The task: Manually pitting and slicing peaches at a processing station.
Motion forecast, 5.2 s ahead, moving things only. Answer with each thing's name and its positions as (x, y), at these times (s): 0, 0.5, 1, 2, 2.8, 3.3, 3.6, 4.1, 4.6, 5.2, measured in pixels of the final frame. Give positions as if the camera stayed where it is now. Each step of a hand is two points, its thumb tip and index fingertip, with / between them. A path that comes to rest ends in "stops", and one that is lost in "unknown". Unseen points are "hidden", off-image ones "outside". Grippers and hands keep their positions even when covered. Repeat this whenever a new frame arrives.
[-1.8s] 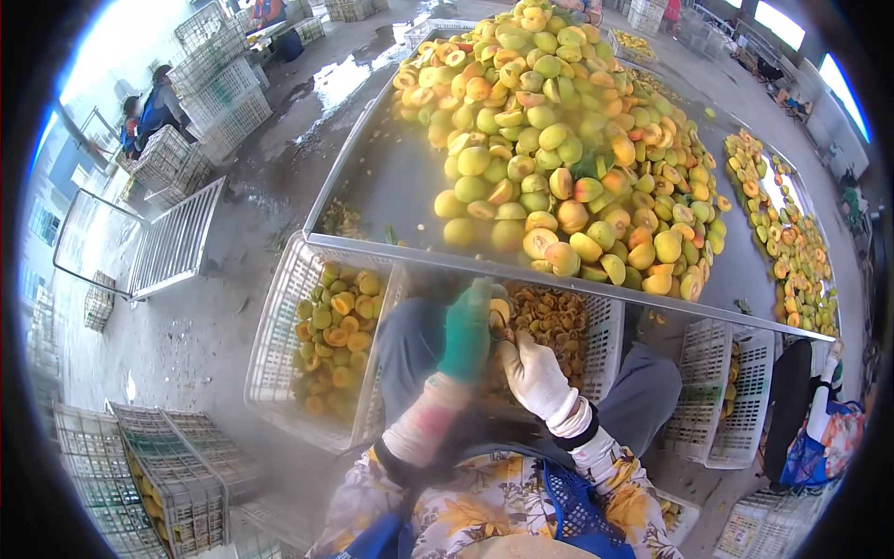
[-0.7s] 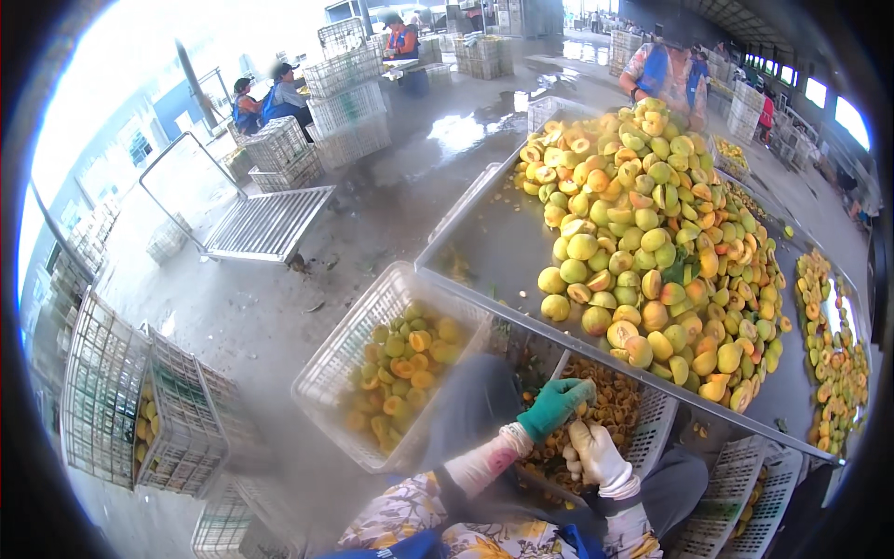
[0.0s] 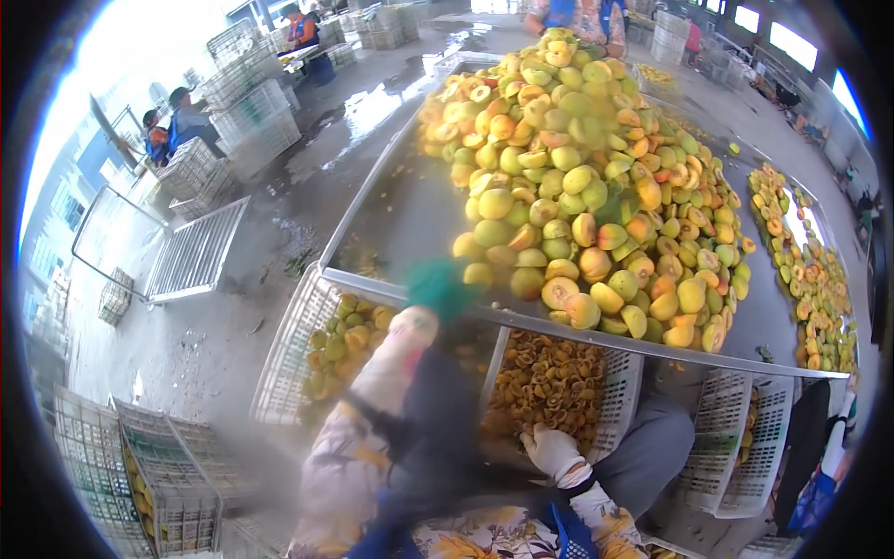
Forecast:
small pitting knife: (538, 393) (548, 390) (515, 397) (544, 420) hidden hidden hidden hidden (535, 412) (514, 421)
peach half: (478, 277) (495, 348) (508, 379) (384, 323) hidden hidden hidden hidden hidden hidden
peach half: (468, 247) (468, 247) (468, 247) (468, 247) (463, 247) (462, 247) (458, 247) (458, 239) (509, 384) (508, 395)
left hand: (474, 287)/(462, 265) (474, 316)/(505, 320) (500, 358)/(514, 360) (384, 315)/(375, 300) (454, 255)/(457, 234) (459, 257)/(460, 230) (459, 259)/(455, 230) (449, 237)/(449, 238) (502, 374)/(518, 355) (497, 386)/(503, 369)
right hand: (527, 433)/(541, 435) (547, 413)/(544, 407) (508, 411)/(518, 412) (538, 436)/(552, 433) outside/(397, 534) unknown

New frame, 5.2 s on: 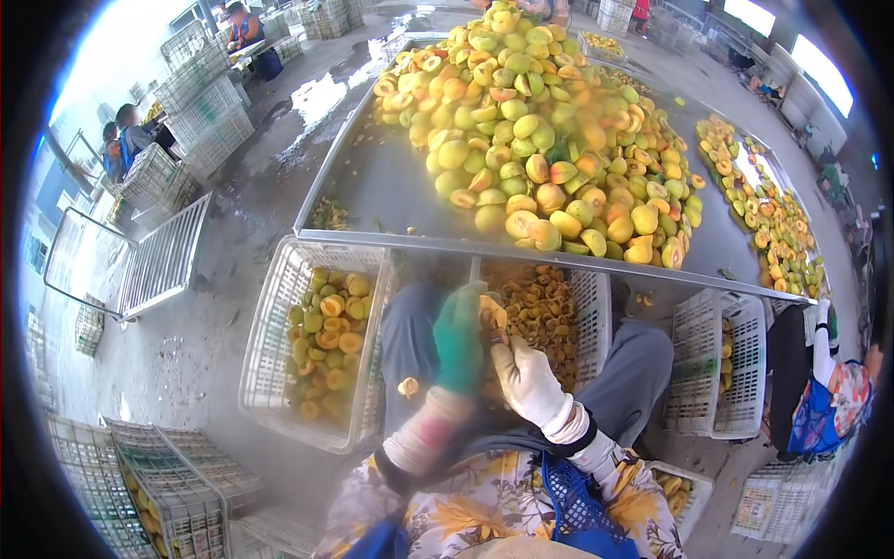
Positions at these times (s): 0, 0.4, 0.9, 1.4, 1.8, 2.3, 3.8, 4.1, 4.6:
small pitting knife: (500, 334) (492, 344) (553, 342) (460, 363) (545, 381) (567, 340) (505, 328) (514, 328) (541, 348)
peach half: (490, 313) (495, 327) (361, 292) hidden hidden hidden hidden hidden hidden
peach half: hidden hidden hidden hidden hidden (447, 224) (496, 309) (467, 285) hidden
left hand: (479, 301)/(481, 286) (492, 299)/(504, 302) (334, 272)/(349, 267) (306, 300)/(304, 301) (440, 207)/(436, 195) (430, 201)/(449, 207) (479, 285)/(499, 291) (442, 265)/(467, 267) (455, 202)/(441, 182)
right hand: (495, 348)/(501, 349) (497, 347)/(493, 378) (550, 352)/(556, 353) (481, 366)/(485, 367) (544, 377)/(559, 384) (561, 341)/(561, 347) (497, 339)/(499, 340) (533, 320)/(510, 351) (539, 353)/(552, 352)

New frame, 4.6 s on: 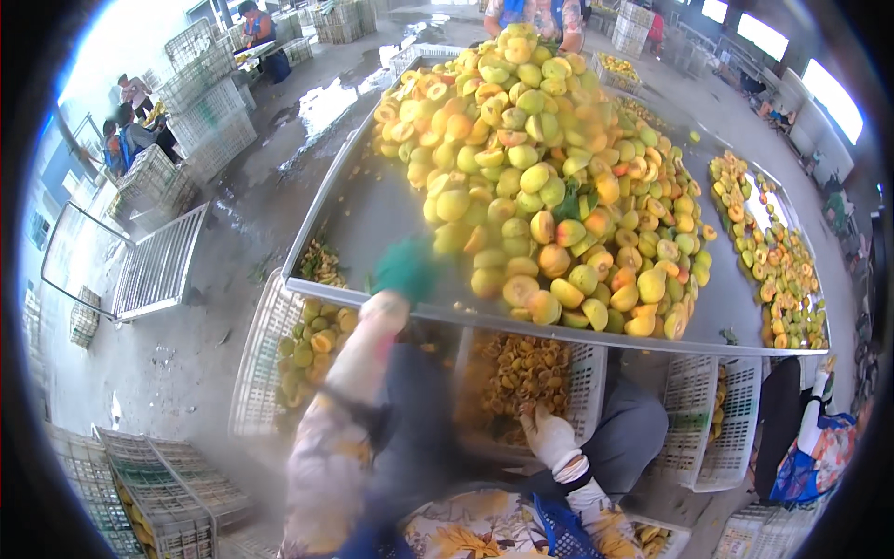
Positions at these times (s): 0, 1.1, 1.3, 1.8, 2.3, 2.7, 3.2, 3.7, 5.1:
small pitting knife: (527, 411) (487, 396) (498, 392) (487, 392) (483, 390) (489, 401) (509, 424) (510, 413) (488, 413)
peach half: hidden (477, 367) (483, 375) (482, 371) (477, 370) (493, 386) hidden hidden hidden
peach half: hidden (459, 248) (459, 248) (459, 248) (459, 248) (459, 248) (459, 248) (458, 251) (431, 357)
left hand: (444, 262)/(430, 237) (445, 336)/(479, 336) (450, 348)/(485, 345) (467, 357)/(476, 352) (462, 355)/(471, 351) (494, 357)/(503, 367) (336, 343)/(329, 313) (463, 250)/(456, 241) (408, 333)/(429, 329)
right hand: (524, 417)/(537, 414) (489, 415)/(499, 408) (491, 407)/(503, 404) (484, 402)/(491, 404) (479, 400)/(482, 400) (488, 408)/(491, 427) (507, 433)/(521, 428) (507, 421)/(507, 419) (509, 405)/(489, 430)

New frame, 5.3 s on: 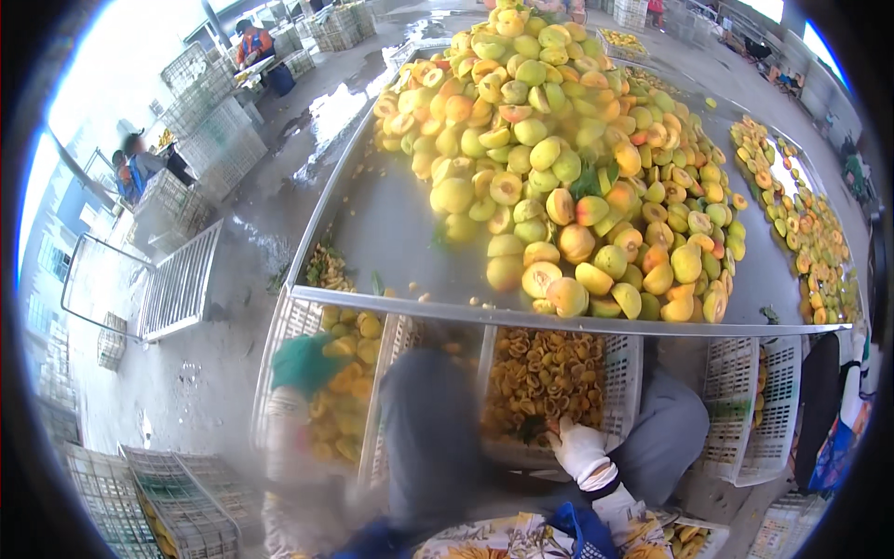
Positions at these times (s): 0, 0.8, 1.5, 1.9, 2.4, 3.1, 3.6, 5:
small pitting knife: (553, 426) (560, 414) (567, 399) (544, 404) (527, 403) (556, 425) (555, 420) (524, 415)
peach half: hidden (501, 246) (509, 337) (533, 385) (519, 392) hidden hidden hidden
peach half: hidden hidden (406, 282) (406, 282) (406, 282) (406, 282) (414, 271) (516, 401)
left hand: (352, 334)/(341, 322) (502, 243)/(496, 227) (474, 304)/(509, 305) (502, 353)/(537, 359) (519, 371)/(534, 366) (363, 325)/(362, 318) (424, 272)/(417, 253) (513, 389)/(512, 365)
right hand: (550, 436)/(556, 431) (518, 429)/(532, 422) (563, 415)/(566, 411) (536, 420)/(551, 421) (525, 419)/(521, 427) (553, 430)/(557, 431) (550, 427)/(562, 418) (523, 421)/(514, 436)

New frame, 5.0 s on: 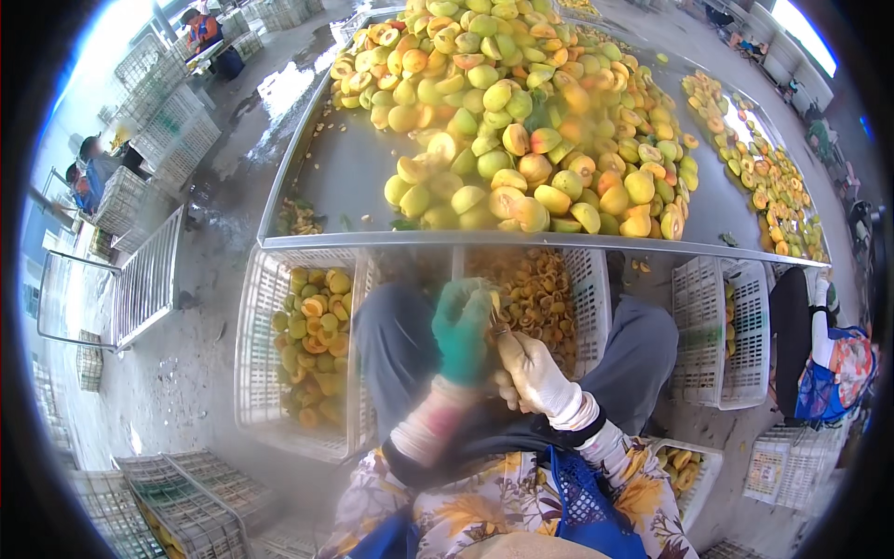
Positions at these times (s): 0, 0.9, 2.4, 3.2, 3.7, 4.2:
small pitting knife: (500, 328) (499, 331) (506, 341) (536, 355) (543, 311) (553, 301)
peach half: (492, 303) (488, 317) (507, 316) hidden hidden hidden
peach half: (440, 219) (440, 219) (440, 219) (440, 219) (438, 212) (507, 323)
left hand: (486, 299)/(481, 278) (481, 300)/(486, 292) (505, 299)/(516, 297) (342, 263)/(333, 250) (441, 236)/(428, 215) (473, 295)/(512, 293)
right hand: (501, 333)/(494, 354) (497, 343)/(503, 344) (513, 326)/(513, 360) (531, 356)/(544, 351) (542, 321)/(535, 324) (544, 321)/(552, 305)

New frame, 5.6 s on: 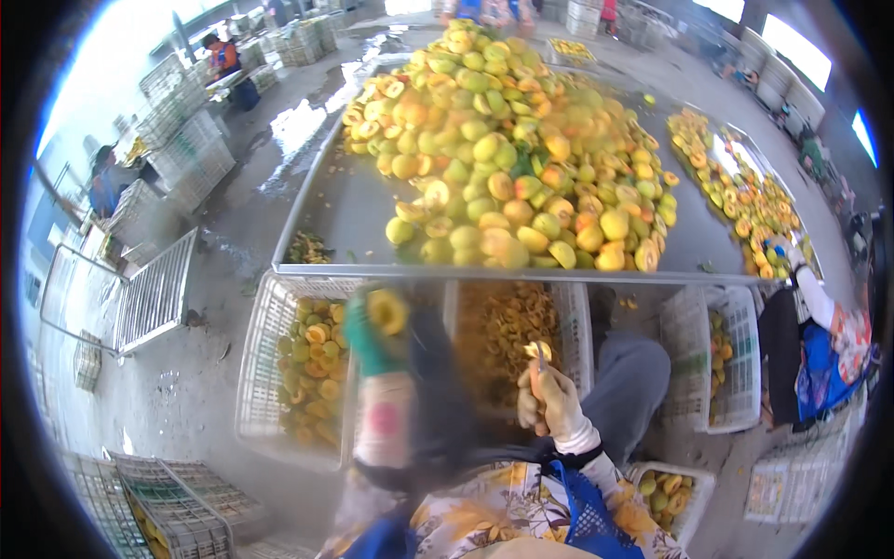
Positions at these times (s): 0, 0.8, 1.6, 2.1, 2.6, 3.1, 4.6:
small pitting knife: (538, 366) (532, 365) (513, 368) hidden hidden hidden hidden
peach half: hidden (418, 237) (503, 352) (460, 322) (421, 294) hidden hidden
left hand: (377, 291)/(391, 292) (413, 228)/(414, 220) (491, 322)/(508, 323) (499, 325)/(505, 333) (417, 280)/(422, 275) (398, 224)/(397, 227) (517, 195)/(507, 184)
right hand: (544, 374)/(530, 387) (526, 367)/(533, 368) (506, 378)/(515, 377) (490, 366)/(485, 386) (505, 405)/(505, 409) (533, 374)/(528, 378) (737, 432)/(727, 436)

